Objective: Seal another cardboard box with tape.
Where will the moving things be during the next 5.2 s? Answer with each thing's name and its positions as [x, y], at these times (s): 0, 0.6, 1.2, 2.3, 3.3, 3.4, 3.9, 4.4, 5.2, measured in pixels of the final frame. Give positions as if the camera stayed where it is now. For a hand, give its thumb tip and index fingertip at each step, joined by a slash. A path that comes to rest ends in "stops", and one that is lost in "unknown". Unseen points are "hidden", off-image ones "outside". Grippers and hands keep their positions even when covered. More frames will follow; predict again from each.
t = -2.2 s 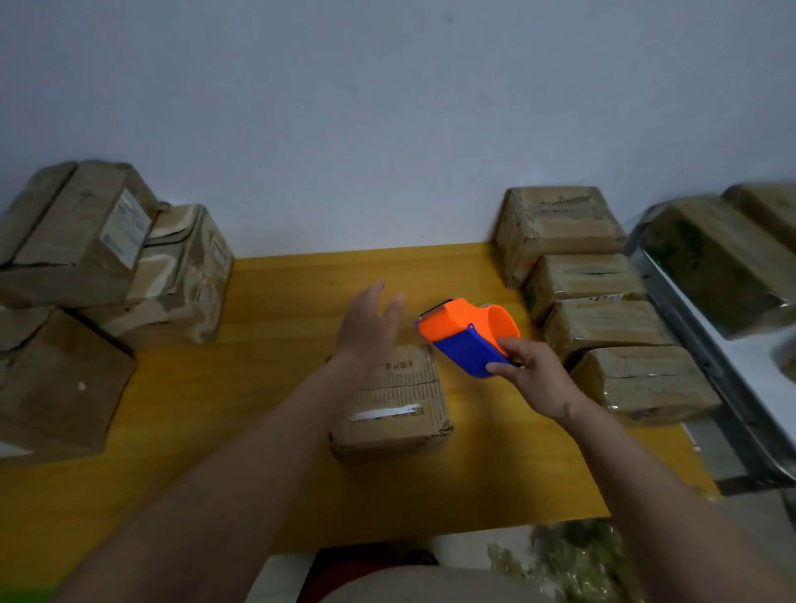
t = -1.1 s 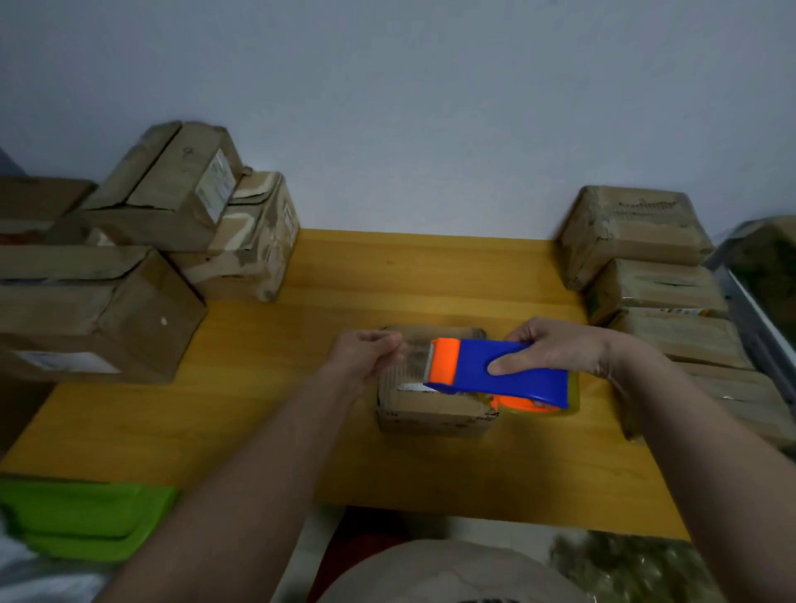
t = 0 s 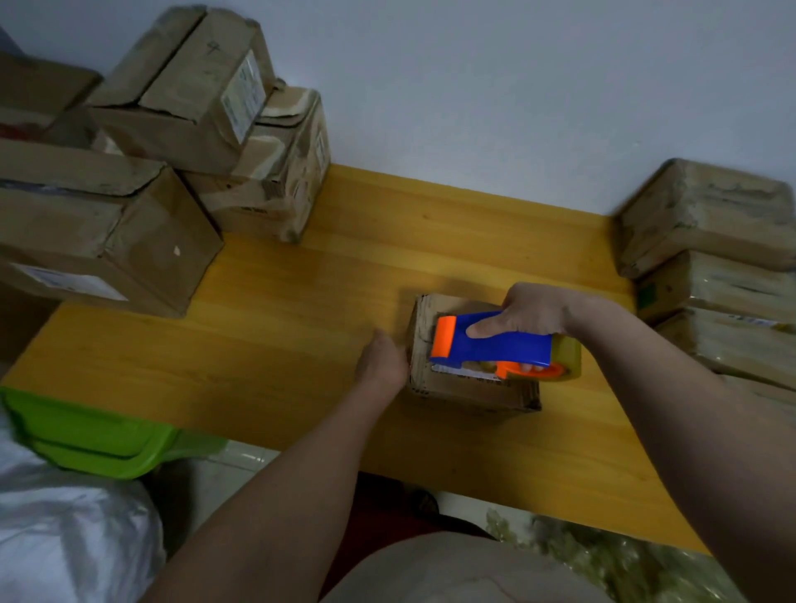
small cardboard box with white strip: [470, 379] [472, 379] [471, 352] [494, 351] [502, 352] [504, 350] [495, 350] [485, 346] [486, 340]
orange and blue tape dispenser: [502, 344] [503, 344] [583, 352] [643, 374] [625, 360] [622, 356] [590, 380] [597, 385] [597, 385]
left hand: [398, 344]/[379, 327] [418, 315]/[408, 309] [411, 317]/[410, 310] [467, 328]/[448, 287] [471, 329]/[457, 285] [471, 327]/[457, 284] [422, 338]/[405, 320] [416, 330]/[432, 344] [421, 322]/[428, 357]
right hand: [463, 334]/[498, 342] [462, 331]/[496, 342] [546, 336]/[585, 355] [625, 366]/[636, 381] [594, 357]/[630, 362] [598, 344]/[644, 366] [586, 368]/[619, 381] [526, 343]/[515, 356] [517, 329]/[511, 352]

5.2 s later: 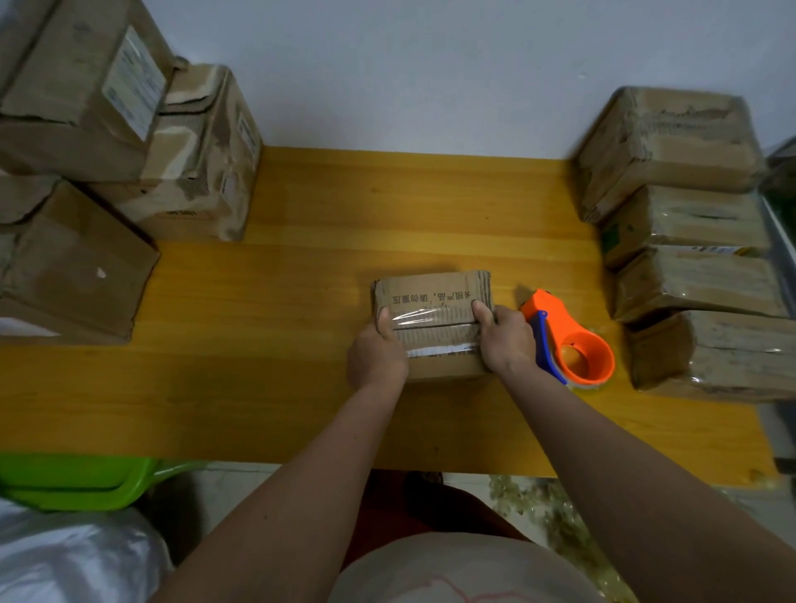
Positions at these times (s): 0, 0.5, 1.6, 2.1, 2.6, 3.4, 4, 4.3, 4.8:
small cardboard box with white strip: [434, 323] [436, 326] [431, 281] [436, 287] [436, 295] stops
orange and blue tape dispenser: [563, 342] [563, 342] [563, 342] [565, 338] [550, 321] [537, 377] [523, 371] [498, 346] [484, 340]
left hand: [377, 308]/[391, 342] [388, 319]/[394, 321] [451, 351]/[462, 306] [438, 380]/[465, 347] [475, 249]/[485, 236] [458, 303]/[459, 306] [384, 320]/[387, 318] [365, 321]/[370, 319] [369, 325]/[367, 325]
right hand: [478, 299]/[476, 323] [478, 318]/[478, 303] [477, 322]/[489, 337] [541, 361]/[561, 363] [570, 359]/[550, 346] [530, 374]/[518, 380] [499, 379]/[508, 370] [461, 353]/[480, 335] [452, 353]/[467, 328]

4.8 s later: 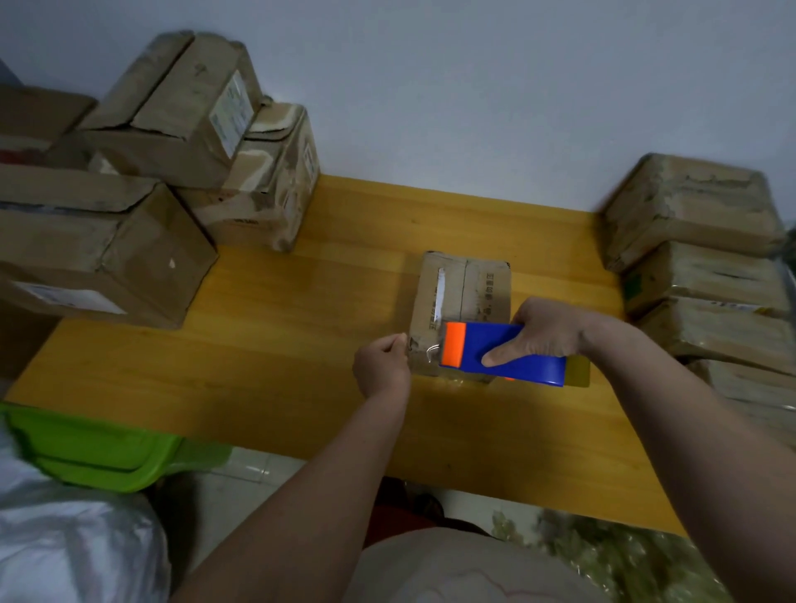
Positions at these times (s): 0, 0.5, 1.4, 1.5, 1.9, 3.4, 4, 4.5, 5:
small cardboard box with white strip: [460, 307] [460, 307] [466, 311] [465, 312] [468, 313] [440, 295] [427, 291] [435, 291] [429, 270]
orange and blue tape dispenser: [510, 353] [514, 355] [565, 371] [580, 374] [604, 383] [571, 378] stops
left hand: [400, 336]/[398, 337] [402, 380]/[423, 326] [442, 388]/[473, 336] [439, 391]/[473, 337] [442, 402]/[475, 337] [438, 377]/[444, 295] [482, 262]/[488, 257] [480, 256]/[455, 254] [468, 344]/[476, 250]
right hand: [479, 363]/[494, 343] [478, 344]/[503, 349] [540, 373]/[557, 375] [560, 379]/[582, 384] [567, 379]/[602, 384] [460, 358]/[463, 326] [462, 356]/[467, 325] [461, 348]/[470, 320] [474, 277]/[481, 263]

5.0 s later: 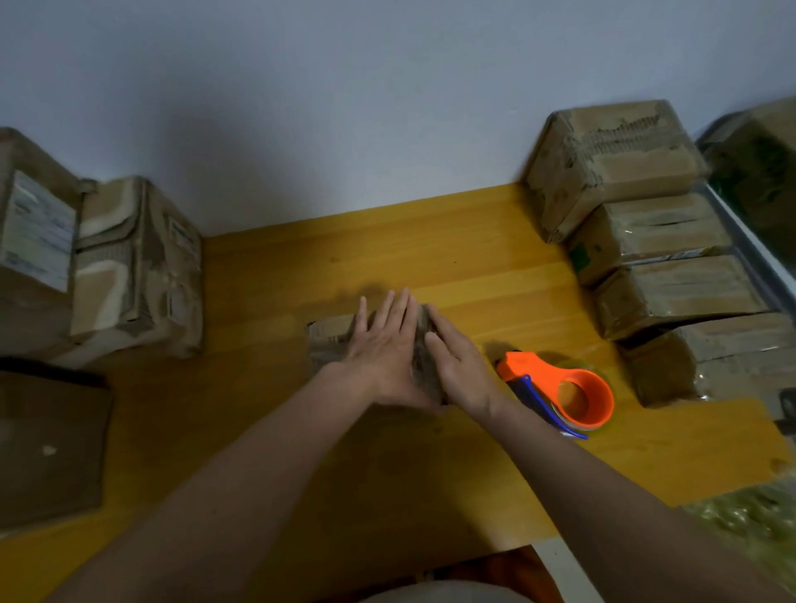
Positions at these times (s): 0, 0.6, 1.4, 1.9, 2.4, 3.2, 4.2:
small cardboard box with white strip: [373, 354] [376, 360] [365, 366] [365, 374] [369, 380] [391, 383] [405, 386]
left hand: [445, 413]/[415, 293] [433, 418]/[407, 300] [450, 389]/[385, 302] [451, 378]/[364, 309] [427, 413]/[381, 311] [429, 390]/[349, 317] [352, 319]/[371, 328]
right hand: [426, 335]/[426, 308] [427, 302]/[415, 295] [427, 352]/[426, 328] [436, 348]/[422, 359] [427, 334]/[410, 330] [432, 317]/[433, 317] [440, 308]/[431, 305]

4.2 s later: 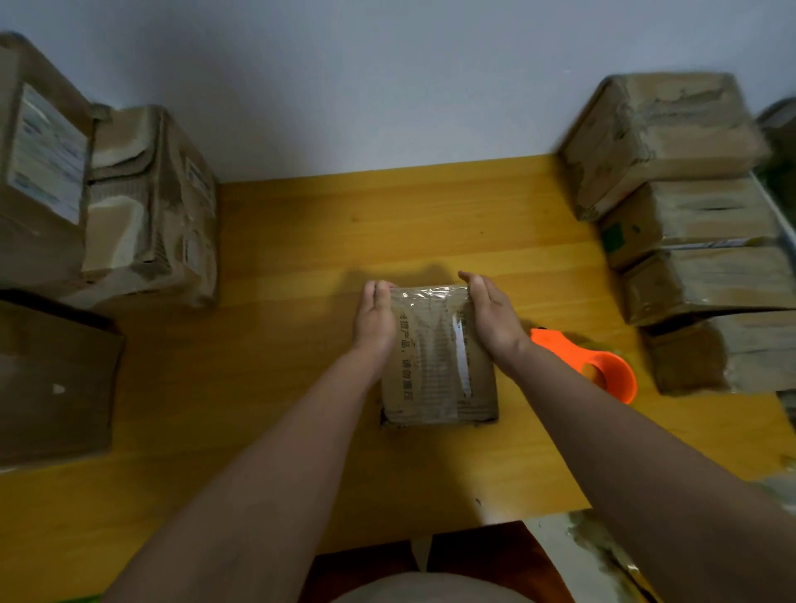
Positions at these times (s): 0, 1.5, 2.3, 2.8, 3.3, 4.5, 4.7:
small cardboard box with white strip: [437, 353] [467, 368] stops
orange and blue tape dispenser: [587, 362] [616, 416] [619, 473] [626, 488] [594, 472] [532, 431] [605, 418]
left hand: [379, 281]/[398, 292] [539, 347]/[549, 330] [521, 398]/[530, 402] [481, 407]/[485, 411] [426, 427]/[430, 424] [406, 449]/[415, 395] [399, 462]/[417, 403]
right hand: [472, 277]/[460, 274] [658, 459]/[628, 439] [637, 506]/[618, 483] [631, 512]/[611, 489] [562, 492]/[576, 464] [488, 460]/[484, 418] [561, 448]/[595, 415]

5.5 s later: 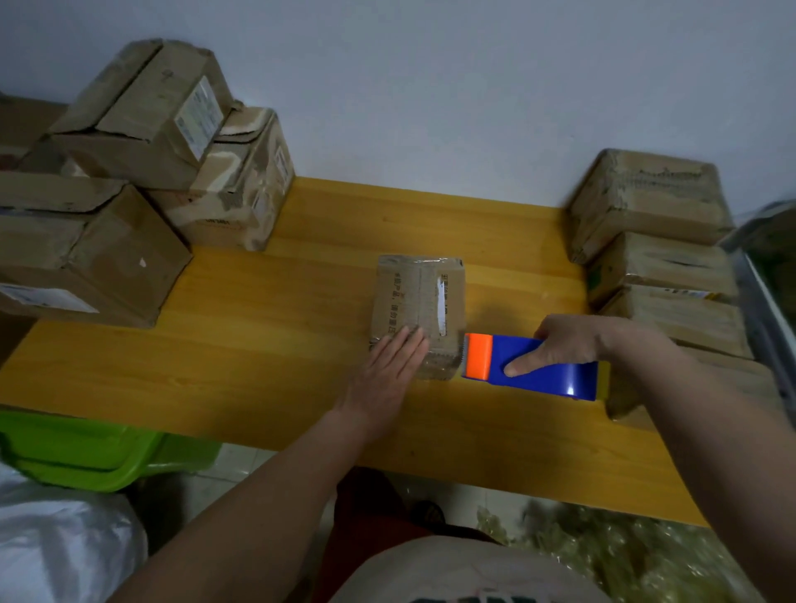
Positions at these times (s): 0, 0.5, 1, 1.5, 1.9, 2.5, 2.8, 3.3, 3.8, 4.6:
small cardboard box with white strip: [419, 311] [422, 311] [423, 311] [419, 312] [422, 308] [423, 306] [393, 305] [371, 308] [369, 310] [358, 297]
orange and blue tape dispenser: [535, 364] [558, 371] [566, 367] [548, 348] [535, 374] [537, 384] stops
left hand: [385, 382]/[424, 334] [420, 384]/[447, 328] [445, 406]/[461, 333] [484, 407]/[461, 331] [471, 385]/[460, 329] [391, 387]/[388, 322] [378, 414]/[392, 348] [408, 371]/[413, 299] [422, 352]/[409, 285] [390, 337]/[387, 283]
right hand: [505, 377]/[532, 369] [524, 370]/[555, 376] [537, 363]/[564, 374] [535, 340]/[570, 362] [513, 383]/[541, 384] [464, 347]/[467, 330] [444, 318]/[438, 312] [451, 283]/[462, 270] [418, 268]/[412, 271] [416, 306]/[416, 293]

